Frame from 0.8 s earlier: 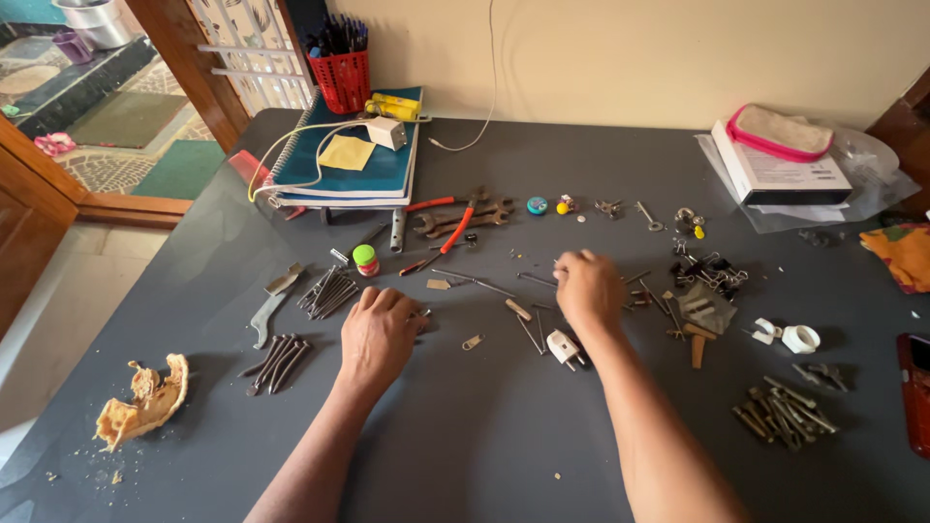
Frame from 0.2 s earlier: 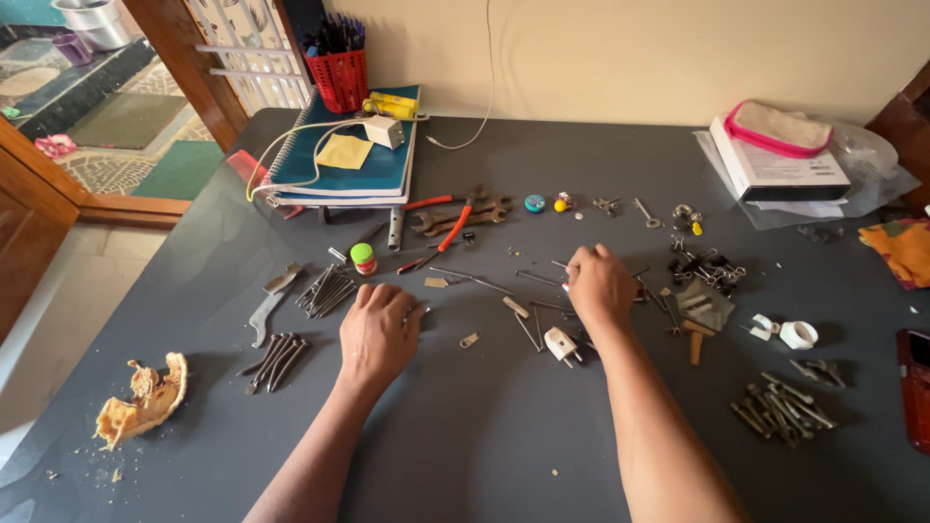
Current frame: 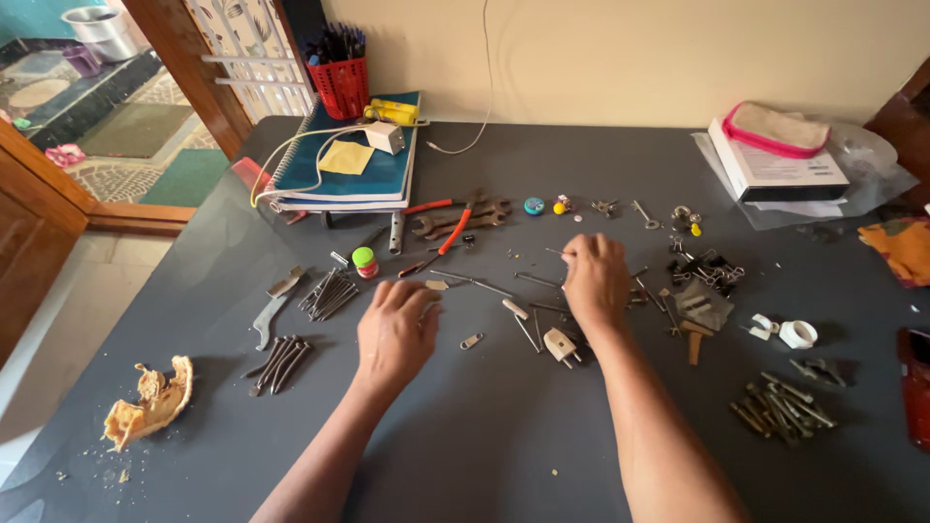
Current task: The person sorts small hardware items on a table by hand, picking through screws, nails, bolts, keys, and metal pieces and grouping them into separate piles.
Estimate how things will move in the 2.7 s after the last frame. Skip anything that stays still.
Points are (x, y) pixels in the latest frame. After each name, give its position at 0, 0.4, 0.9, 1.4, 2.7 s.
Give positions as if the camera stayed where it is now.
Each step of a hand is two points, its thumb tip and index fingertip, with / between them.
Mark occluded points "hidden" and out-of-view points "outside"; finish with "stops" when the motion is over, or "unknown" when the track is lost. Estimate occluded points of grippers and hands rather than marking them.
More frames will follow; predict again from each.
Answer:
thin silver nail: (555, 251) (517, 258) hidden hidden hidden
dark metal nail: (538, 279) (538, 279) (538, 279) (532, 277) (531, 245)
left hand: (435, 309)/(436, 298) (506, 288)/(517, 255) (405, 289)/(405, 287) (400, 314)/(399, 306) (481, 243)/(475, 229)
right hand: (567, 254)/(572, 255) (529, 264)/(528, 261) (551, 263)/(549, 260) (545, 275)/(550, 273) (542, 254)/(541, 249)

